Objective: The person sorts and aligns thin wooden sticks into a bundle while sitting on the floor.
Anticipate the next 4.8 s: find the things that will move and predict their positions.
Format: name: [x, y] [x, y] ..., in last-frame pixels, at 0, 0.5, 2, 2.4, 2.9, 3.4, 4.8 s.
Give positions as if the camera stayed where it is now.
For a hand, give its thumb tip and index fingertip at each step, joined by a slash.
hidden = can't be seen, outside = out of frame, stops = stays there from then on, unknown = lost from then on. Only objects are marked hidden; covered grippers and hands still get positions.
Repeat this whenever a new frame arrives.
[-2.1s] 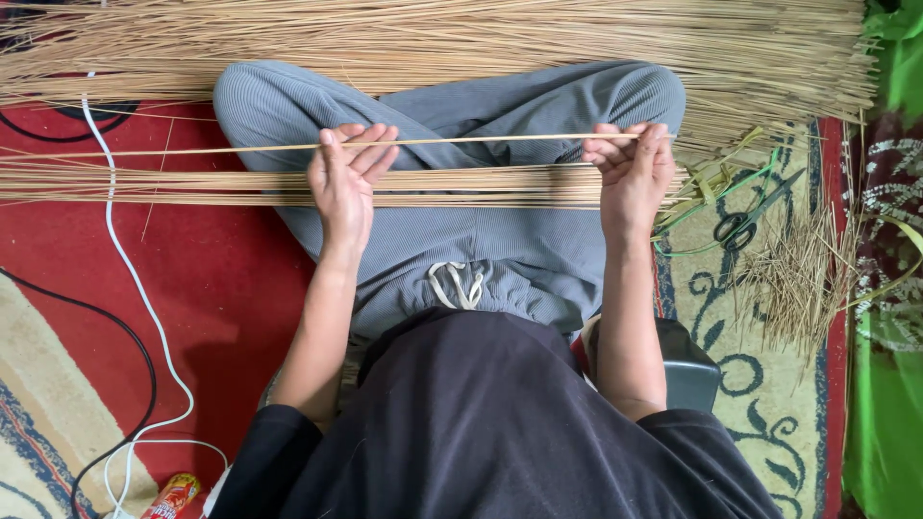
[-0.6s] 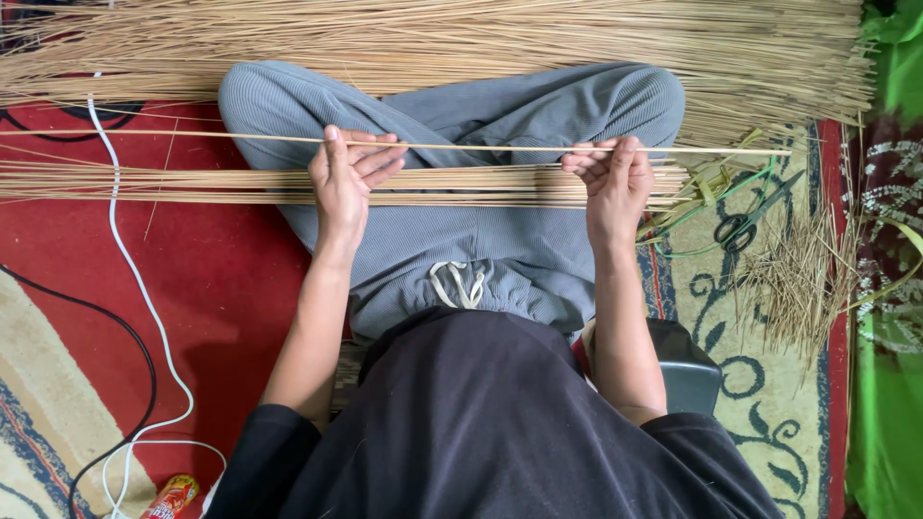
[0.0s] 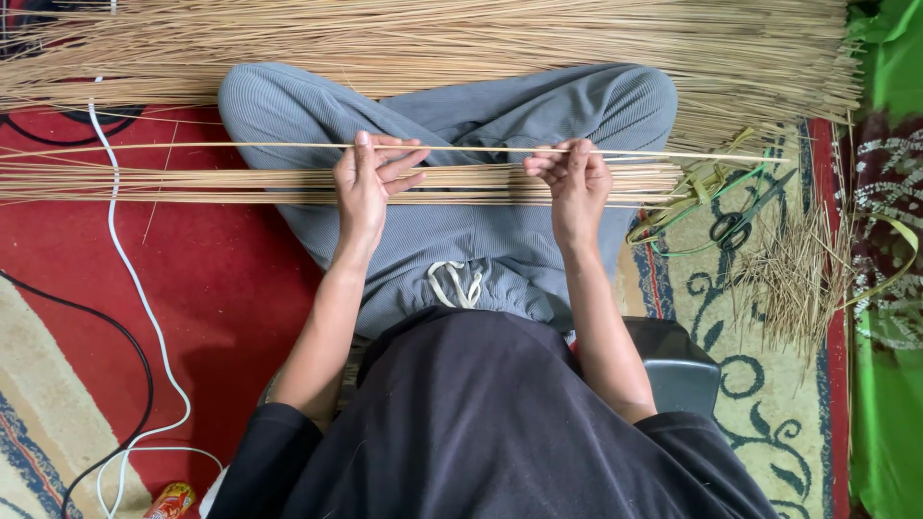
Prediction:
thin wooden stick: [395, 146] [424, 154] [421, 150] [408, 151] [418, 160] [411, 168] [364, 163]
left hand: [354, 134]/[393, 146] [323, 130]/[366, 149] [264, 130]/[307, 142] [245, 136]/[286, 148] [211, 145]/[253, 154] [205, 147]/[246, 156] [238, 141]/[259, 140]
right hand: [588, 146]/[564, 150] [622, 139]/[597, 143] [675, 148]/[649, 151] [675, 155]/[650, 159] [658, 156]/[632, 158] [645, 156]/[622, 161] [648, 150]/[624, 154]

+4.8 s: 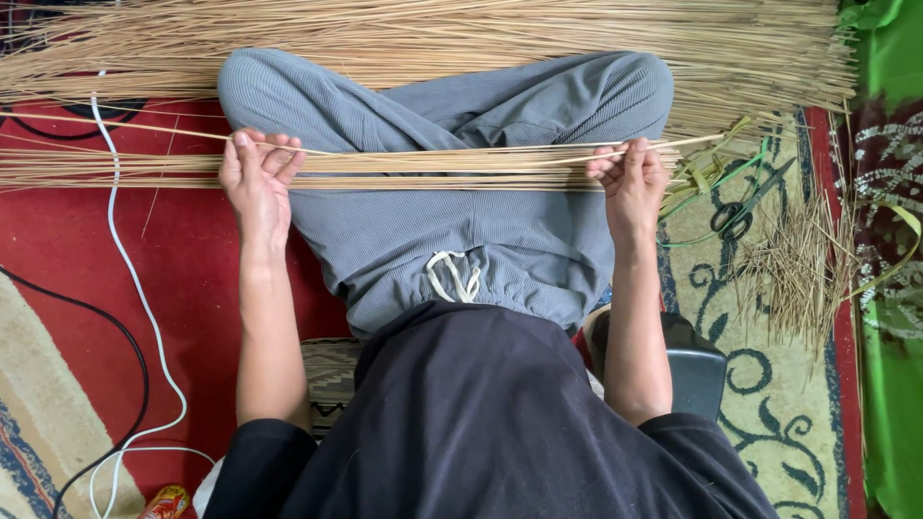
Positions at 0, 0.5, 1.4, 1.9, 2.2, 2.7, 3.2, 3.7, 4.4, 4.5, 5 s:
thin wooden stick: [361, 159] [336, 143] [342, 149] [343, 149] hidden hidden hidden hidden hidden hidden hidden
thin wooden stick: hidden hidden hidden hidden hidden hidden hidden [427, 41] [349, 147] [352, 139] [326, 123]
left hand: [234, 137]/[255, 136] [330, 141]/[353, 142] [345, 144]/[369, 145] [382, 148]/[397, 167] [390, 107]/[399, 124] [419, 63]/[427, 61] [428, 64]/[430, 64] [397, 47]/[401, 44] [403, 121]/[407, 105] [417, 131]/[423, 110] [343, 122]/[356, 108]
right hand: [648, 143]/[623, 148] [616, 143]/[586, 145] [650, 145]/[624, 145] [595, 144]/[573, 159] [574, 117]/[569, 132] [499, 61]/[505, 62] [512, 65]/[508, 61] [557, 32]/[577, 28] [501, 116]/[532, 131] [511, 118]/[540, 131] [626, 125]/[606, 124]

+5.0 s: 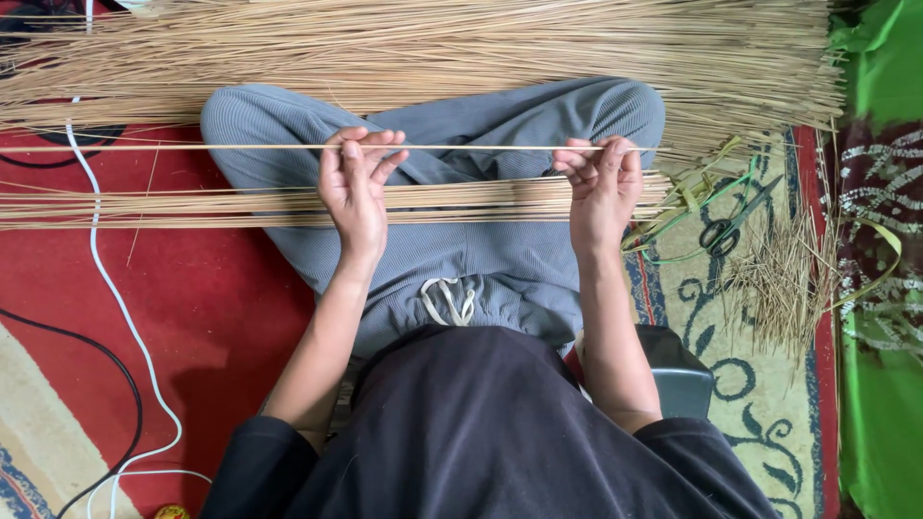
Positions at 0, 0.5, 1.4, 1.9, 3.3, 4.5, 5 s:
thin wooden stick: [332, 146] [306, 150] [302, 160] [301, 173] [314, 153] [335, 152] [317, 153]
left hand: [349, 145]/[362, 131] [428, 155]/[436, 148] [412, 152]/[425, 142] [416, 162]/[421, 134] [411, 153]/[430, 141] [374, 148]/[402, 142] [384, 143]/[407, 135]
right hand: [626, 145]/[606, 144] [561, 160]/[540, 166] [567, 148]/[543, 156] [571, 156]/[554, 153] [548, 163]/[534, 159] [551, 157]/[529, 156] [604, 139]/[580, 140]

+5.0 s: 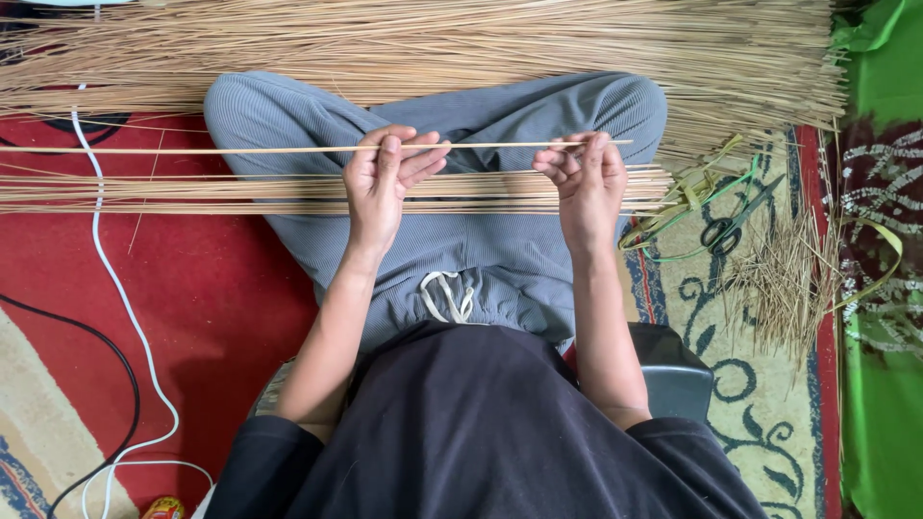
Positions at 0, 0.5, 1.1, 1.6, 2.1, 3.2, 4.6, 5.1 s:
thin wooden stick: [317, 150] [312, 145] [316, 139] [331, 143] [317, 152] [331, 147] [388, 164] [392, 157]
left hand: [385, 141]/[408, 132] [379, 136]/[401, 133] [362, 134]/[385, 131] [399, 139]/[423, 136] [413, 145]/[426, 131] [415, 144]/[435, 132] [428, 154]/[455, 154] [401, 142]/[433, 150]
right hand: [606, 138]/[582, 139] [592, 142]/[578, 141] [608, 140]/[583, 138] [564, 150]/[554, 147] [599, 148]/[571, 149] [596, 150]/[563, 153] [559, 168]/[536, 168] [585, 163]/[556, 166]

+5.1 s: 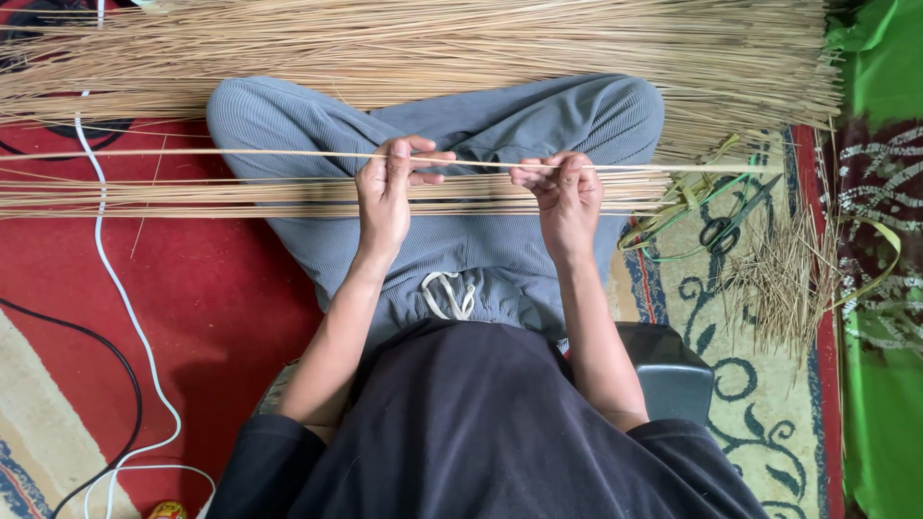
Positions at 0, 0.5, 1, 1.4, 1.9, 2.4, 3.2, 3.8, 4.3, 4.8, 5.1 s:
thin wooden stick: [389, 157] [390, 157] [382, 152] [361, 145] [345, 157] [331, 154] [328, 161] [331, 163] [314, 165] stops
left hand: [398, 142]/[430, 149] [381, 142]/[417, 152] [370, 139]/[384, 121] [368, 138]/[359, 117] [410, 151]/[428, 142] [415, 150]/[445, 139] [443, 151]/[450, 132] [440, 152]/[449, 137] [432, 150]/[439, 141] [427, 146]/[433, 132] [424, 145]/[430, 127]
right hand: [582, 162]/[553, 165] [578, 157]/[554, 161] [592, 151]/[573, 151] [635, 150]/[604, 147] [588, 154]/[561, 157] [585, 152]/[547, 148] [597, 152]/[574, 133] [599, 151]/[566, 138] [554, 167]/[566, 148] [511, 202]/[521, 177] [521, 191]/[530, 167]

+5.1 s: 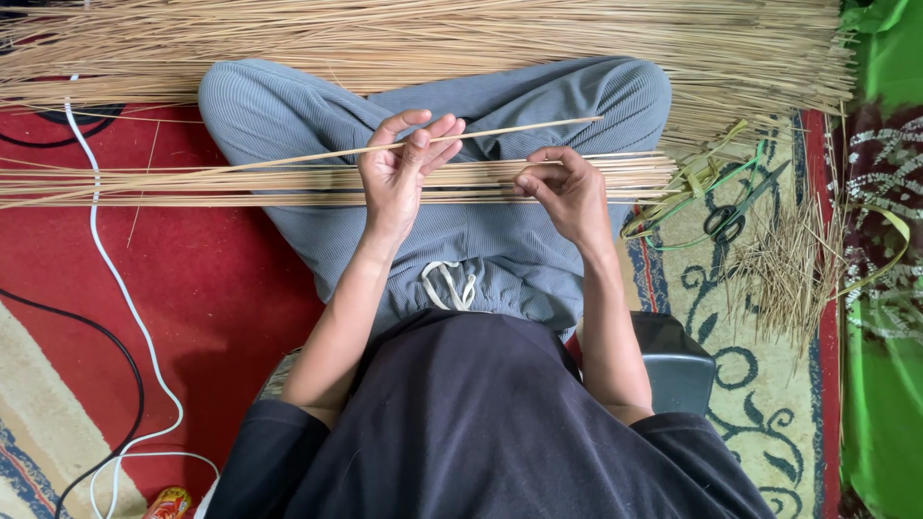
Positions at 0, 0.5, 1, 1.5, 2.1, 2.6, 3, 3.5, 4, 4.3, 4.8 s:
thin wooden stick: [306, 159] [320, 146] [343, 99] [353, 100] [359, 118] [387, 124] [407, 131] [425, 135] [441, 139] [434, 139] [452, 138]
left hand: [420, 133]/[427, 115] [448, 150]/[447, 119] [379, 109]/[379, 99] [369, 118]/[367, 69] [312, 117]/[342, 108] [397, 123]/[433, 116] [355, 125]/[395, 125] [403, 129]/[440, 130] [387, 124]/[427, 134] [423, 134]/[463, 137] [404, 125]/[441, 134]
right hand: [520, 181]/[530, 156] [608, 130]/[586, 127] [665, 124]/[644, 116] [669, 128]/[652, 120] [695, 133]/[671, 126] [592, 135]/[567, 131] [581, 135]/[556, 137] [552, 138]/[529, 139] [581, 131]/[559, 136] [555, 135]/[528, 139] [595, 132]/[568, 137]

